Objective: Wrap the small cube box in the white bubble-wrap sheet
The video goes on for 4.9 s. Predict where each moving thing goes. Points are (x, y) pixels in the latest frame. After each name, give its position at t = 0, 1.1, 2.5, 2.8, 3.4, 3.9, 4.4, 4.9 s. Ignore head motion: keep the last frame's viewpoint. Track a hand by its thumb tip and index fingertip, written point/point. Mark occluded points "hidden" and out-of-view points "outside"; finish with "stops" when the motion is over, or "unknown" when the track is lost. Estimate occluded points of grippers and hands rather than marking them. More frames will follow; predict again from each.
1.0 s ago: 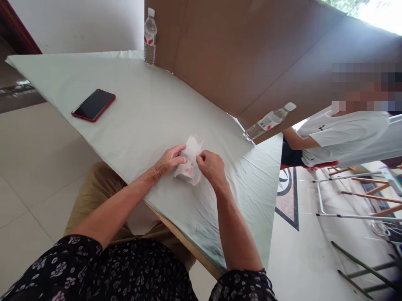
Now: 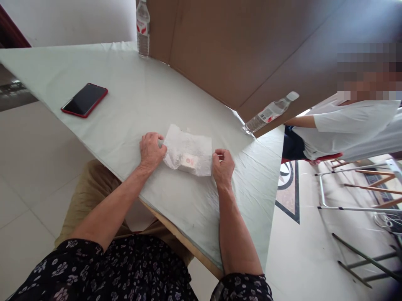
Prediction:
small cream cube box with red logo: (190, 162) (187, 163) (226, 167) (227, 168) (189, 159) stops
left hand: (161, 145)/(163, 140) (173, 165)/(173, 162) (176, 170)/(180, 159) (173, 172)/(179, 154) (174, 172)/(180, 151) (171, 179)/(179, 161) (174, 170)/(177, 171) (185, 157)/(182, 159)
right hand: (215, 153)/(214, 153) (191, 170)/(193, 156) (194, 176)/(197, 164) (223, 169)/(234, 160) (188, 166)/(190, 150) (189, 167)/(194, 150) (202, 163)/(200, 152) (198, 162)/(199, 161)

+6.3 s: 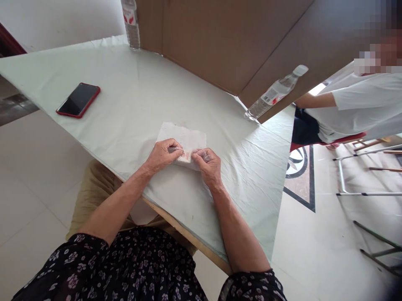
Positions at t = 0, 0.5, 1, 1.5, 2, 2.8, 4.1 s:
white bubble-wrap sheet: (182, 145) (181, 147) (181, 145) (180, 144) (189, 143) (191, 147) (191, 148)
left hand: (182, 151)/(180, 151) (182, 151)/(180, 147) (166, 150)/(169, 141) (161, 150)/(151, 142) (174, 149)/(173, 147) (176, 160)/(185, 155) (179, 160)/(185, 157)
right hand: (193, 153)/(196, 157) (204, 150)/(205, 147) (181, 159)/(179, 153) (178, 158)/(176, 153) (177, 158)/(176, 153) (189, 160)/(183, 159) (199, 153)/(208, 148)

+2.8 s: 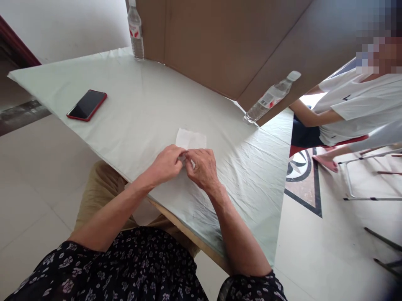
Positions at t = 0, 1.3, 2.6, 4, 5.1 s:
left hand: (177, 160)/(185, 155) (180, 160)/(186, 158) (184, 157)/(182, 155) (184, 155)/(191, 152) (181, 156)/(188, 153)
right hand: (189, 160)/(184, 160) (199, 154)/(208, 149) (187, 159)/(186, 140) (191, 148)/(186, 138) (187, 138)/(187, 140)

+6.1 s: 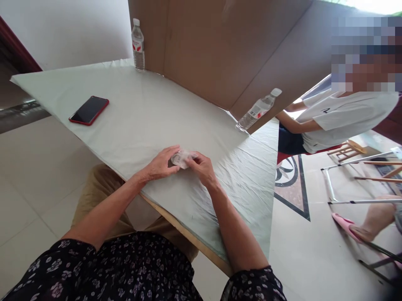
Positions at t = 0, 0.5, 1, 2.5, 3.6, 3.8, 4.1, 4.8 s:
left hand: (177, 168)/(182, 150) (184, 164)/(183, 145) (183, 166)/(184, 144) (182, 161)/(181, 144) (182, 160)/(182, 146) (182, 158)/(182, 156) (181, 156)/(182, 158) (170, 148)/(173, 146)
right hand: (185, 158)/(184, 157) (199, 152)/(196, 152) (186, 155)/(182, 159) (185, 161)/(187, 157) (185, 146)/(187, 141) (186, 151)/(186, 148) (185, 163)/(181, 165) (204, 158)/(206, 153)

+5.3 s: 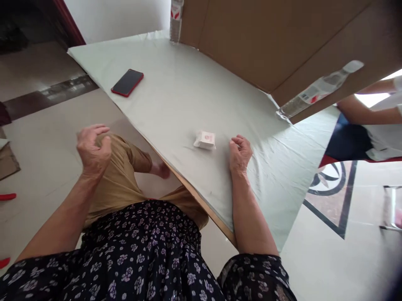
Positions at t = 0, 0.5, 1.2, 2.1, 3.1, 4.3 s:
small cream cube box with red logo: (207, 140) (207, 140) (207, 140) (207, 140) (207, 128) (211, 126)
white bubble-wrap sheet: (205, 140) (205, 140) (205, 140) (205, 140) (206, 130) (210, 132)
left hand: (109, 136)/(110, 131) (91, 174)/(105, 184) (106, 176)/(114, 181) unknown
right hand: (231, 142)/(231, 141) (230, 143)/(230, 140) (231, 144)/(231, 141) (230, 144)/(230, 141) (206, 137)/(215, 121) (233, 107)/(229, 113)

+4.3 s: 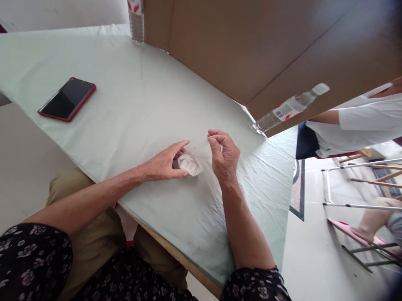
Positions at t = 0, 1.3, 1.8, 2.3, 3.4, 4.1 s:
small cream cube box with red logo: (188, 165) (184, 168) (183, 161) (183, 161) (183, 161) (220, 161)
white bubble-wrap sheet: (188, 164) (188, 157) (187, 151) (193, 147) (184, 157) (184, 161)
left hand: (188, 174)/(189, 142) (182, 154)/(184, 153) (183, 156)/(178, 154) (169, 145)/(168, 148) (179, 155)/(181, 159) (175, 179)/(181, 149)
right hand: (213, 137)/(209, 142) (193, 150)/(197, 152) (195, 147)/(196, 153) (211, 145)/(212, 148) (188, 195)/(183, 192) (214, 165)/(221, 153)

